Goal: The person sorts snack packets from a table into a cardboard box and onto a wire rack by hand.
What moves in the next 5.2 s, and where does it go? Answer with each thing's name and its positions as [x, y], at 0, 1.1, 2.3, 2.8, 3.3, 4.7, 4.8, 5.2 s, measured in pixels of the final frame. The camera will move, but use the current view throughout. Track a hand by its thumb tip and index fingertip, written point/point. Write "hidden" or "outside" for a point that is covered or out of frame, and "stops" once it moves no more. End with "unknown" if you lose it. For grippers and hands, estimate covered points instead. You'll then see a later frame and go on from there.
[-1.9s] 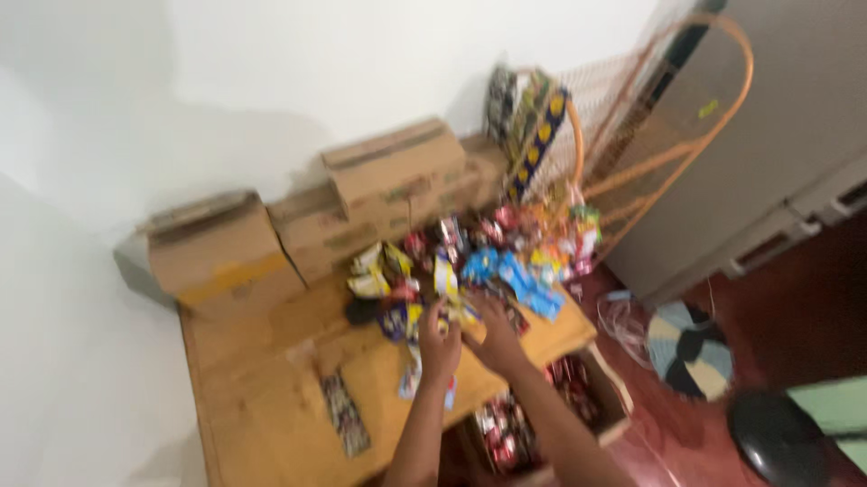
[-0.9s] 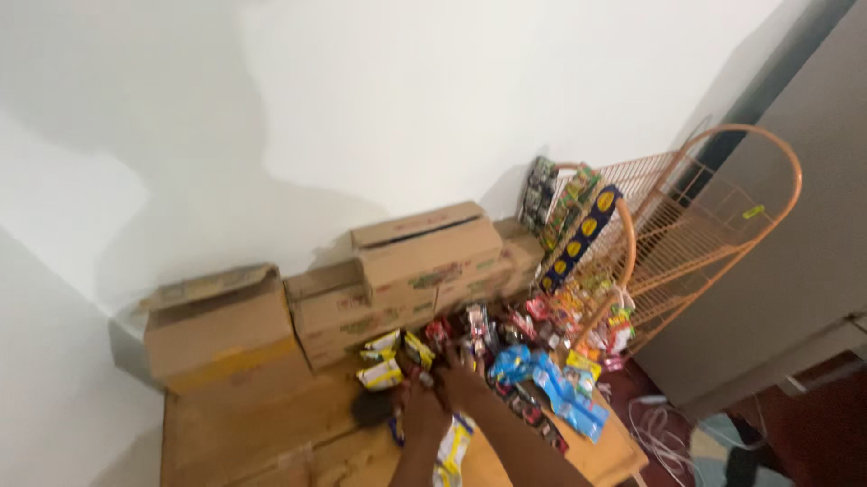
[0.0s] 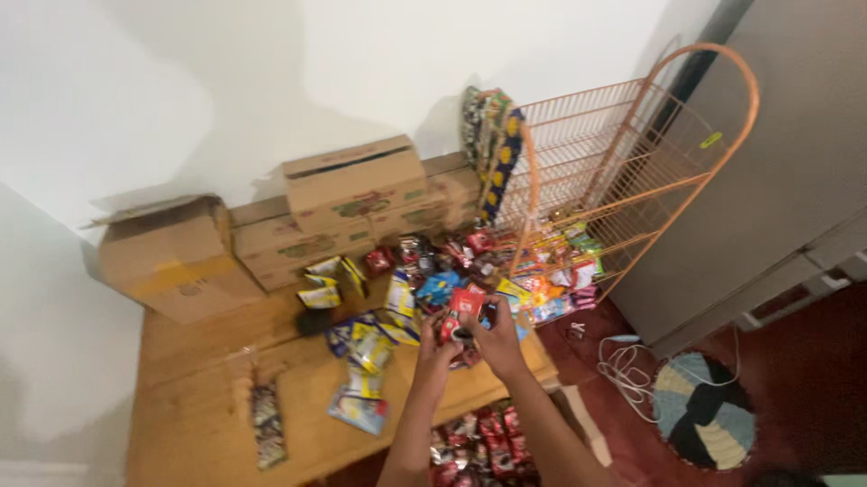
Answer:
red coffee sachet strip: [462, 317] [514, 437] [500, 431] [498, 449] [475, 436] [487, 451] [487, 451] [491, 443]
left hand: [456, 337]/[446, 308] [510, 452]/[510, 430] [495, 420]/[495, 407] [483, 430]/[481, 428] [463, 421]/[459, 417] [470, 463]/[465, 454] [473, 470]/[467, 459] [474, 476]/[468, 469]
right hand: [464, 313]/[476, 301] [520, 441]/[528, 430] [506, 441]/[511, 425] [498, 435]/[502, 419] [480, 446]/[476, 426] [495, 468]/[493, 433] [497, 470]/[493, 437] [496, 478]/[497, 453]

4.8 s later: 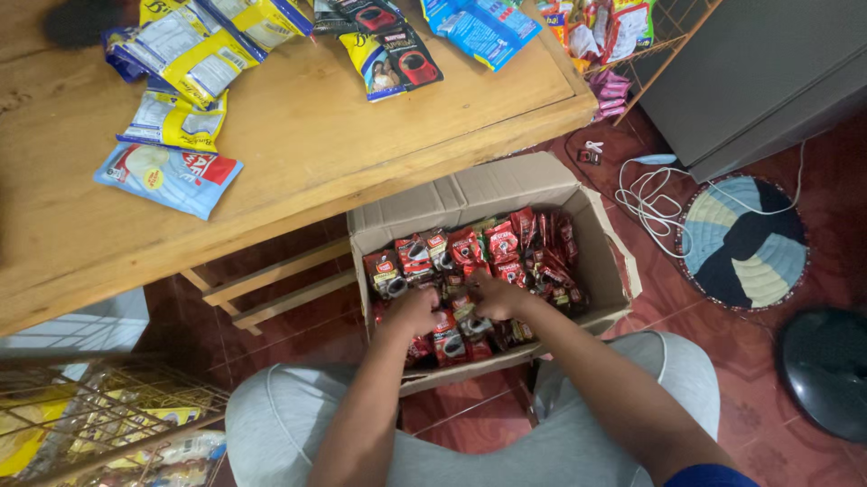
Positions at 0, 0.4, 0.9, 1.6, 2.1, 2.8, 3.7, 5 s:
bunch of brown and red coffee sachets: outside outside outside outside outside outside outside [476, 265]
left hand: [441, 316]/[433, 303] [442, 324]/[435, 316] [436, 339]/[441, 317] [448, 279]/[439, 263] [478, 52]/[478, 15] outside outside [453, 292]/[449, 241]
right hand: [475, 315]/[471, 277] [473, 326]/[476, 296] [472, 361]/[467, 351] [454, 321]/[449, 312] [492, 105]/[494, 85] outside outside [473, 274]/[474, 237]

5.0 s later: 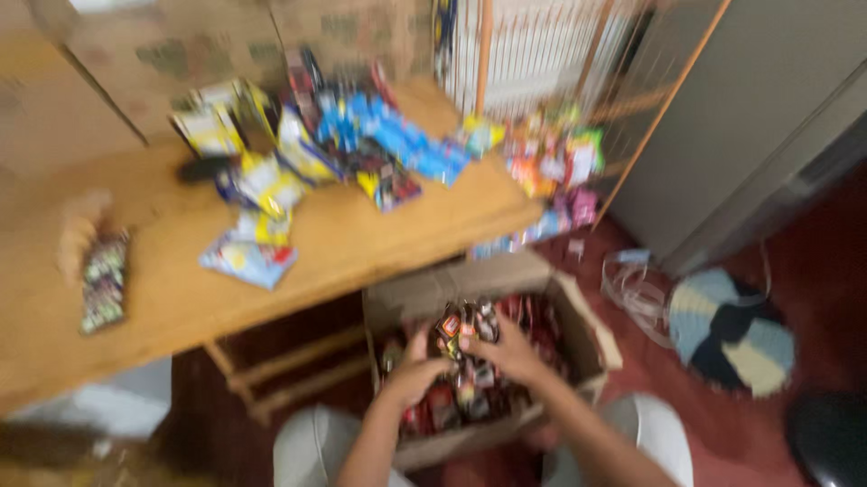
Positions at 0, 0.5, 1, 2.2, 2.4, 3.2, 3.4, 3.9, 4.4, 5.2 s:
bunch of brown and red coffee sachets: [465, 329] [463, 328] [466, 343] [455, 335] [448, 328] [476, 398] stops
red coffee sachet: hidden hidden hidden [477, 367] [495, 379] [488, 383] [475, 381] [479, 356] [468, 342] [471, 330]
left hand: [451, 359]/[446, 316] [447, 342]/[441, 326] [424, 371]/[413, 342] [441, 335]/[434, 318] [441, 331]/[429, 315] [457, 406]/[452, 392] [449, 388]/[446, 371] [473, 360]/[465, 337] [458, 346]/[458, 340] [463, 343]/[455, 343]
right hand: [463, 336]/[463, 308] [475, 326]/[477, 320] [470, 326]/[478, 325] [476, 322]/[461, 340] [460, 356]/[472, 370] [485, 380]/[475, 363] [471, 367]/[474, 348] [479, 345]/[477, 344] [479, 356]/[476, 342] [485, 335]/[488, 333]

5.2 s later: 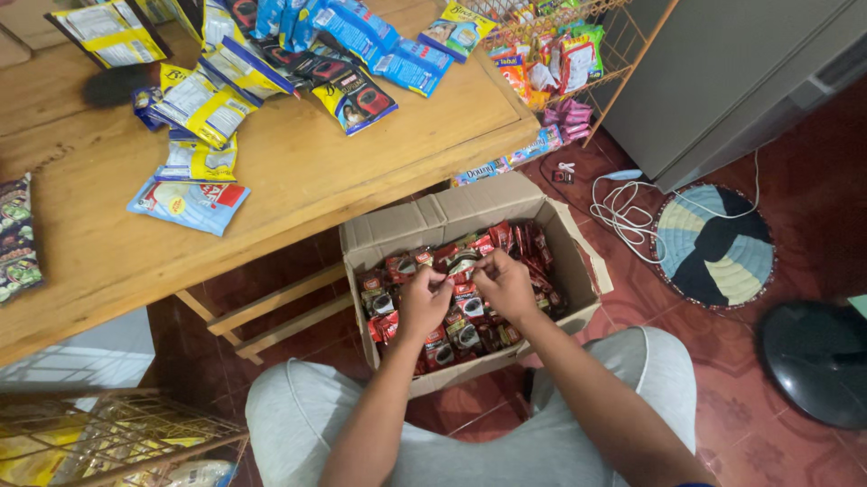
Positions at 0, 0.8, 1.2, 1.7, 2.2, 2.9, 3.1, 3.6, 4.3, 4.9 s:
red coffee sachet: [461, 266] [462, 272] [466, 265] [461, 271] [455, 269] [456, 270] [458, 275] [492, 320] [485, 316] hidden
left hand: [452, 281]/[443, 281] [444, 276]/[435, 273] [453, 281]/[450, 277] [450, 280]/[450, 269] [447, 280]/[442, 269] [433, 280]/[435, 273] [435, 276]/[427, 262] [464, 324]/[450, 290] [458, 342]/[449, 289] [458, 308]/[459, 271]
right hand: [476, 272]/[479, 270] [460, 288]/[461, 273] [478, 260]/[467, 266] [472, 282]/[473, 252] [467, 273]/[464, 263] [489, 256]/[489, 249] [463, 278]/[459, 272] [496, 324]/[489, 299] [487, 331]/[493, 324] [463, 325]/[459, 310]

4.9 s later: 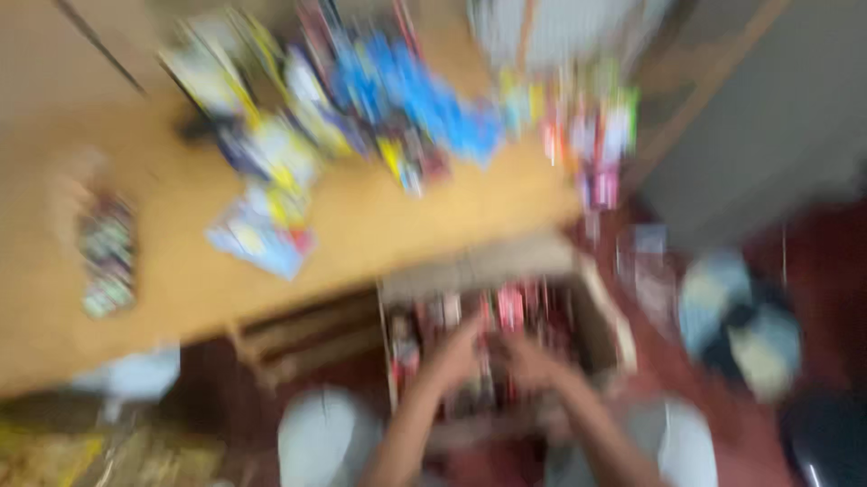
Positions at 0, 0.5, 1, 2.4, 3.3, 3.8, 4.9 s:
long black coffee sachet strip: [413, 156] [387, 119] [390, 129] [473, 226] [471, 204] [438, 205] [425, 235]
left hand: [484, 338]/[489, 301] [390, 142]/[377, 113] [379, 142]/[348, 120] [468, 290]/[472, 278] [476, 220]/[489, 217] [475, 249]/[459, 235] [450, 272]/[450, 252]
right hand: [487, 354]/[484, 339] [402, 151]/[409, 114] [428, 151]/[435, 125] [479, 170]/[471, 118] [521, 258]/[523, 270] [495, 267]/[497, 253] [471, 277]/[447, 290]

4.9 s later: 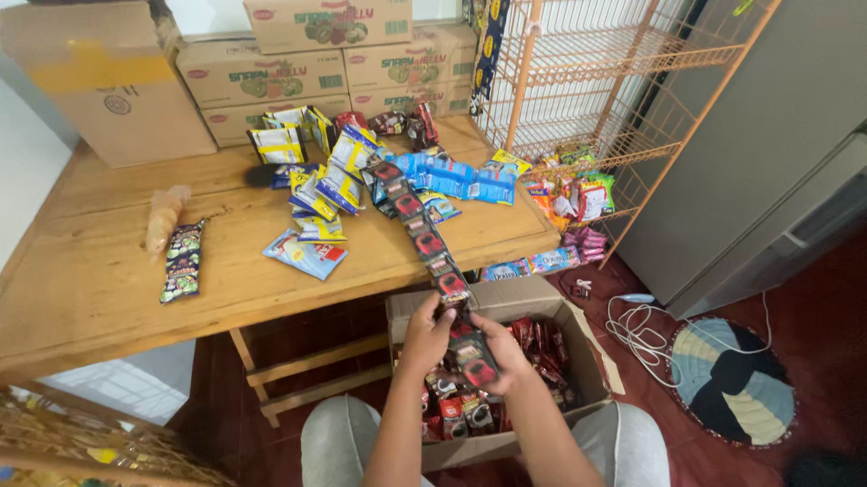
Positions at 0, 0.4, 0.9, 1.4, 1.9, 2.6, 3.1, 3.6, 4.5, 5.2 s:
long black coffee sachet strip: [436, 264] [415, 280] [417, 279] [414, 294] [424, 306] [445, 335] [489, 361] [478, 332] [474, 329] [499, 362]
left hand: [453, 309]/[453, 292] [428, 311]/[436, 323] [443, 341]/[441, 332] [404, 317]/[411, 317] [439, 338]/[416, 328] [432, 308]/[427, 296] [476, 380]/[481, 356] [489, 354]/[456, 329] [476, 357]/[472, 335] [492, 354]/[491, 350]
right hand: [471, 314]/[452, 325] [451, 306]/[431, 321] [453, 302]/[434, 308] [450, 309]/[436, 312] [449, 305]/[429, 316] [462, 340]/[448, 356] [500, 310]/[468, 314] [485, 319]/[464, 324] [496, 316]/[483, 308] [497, 356]/[494, 350]

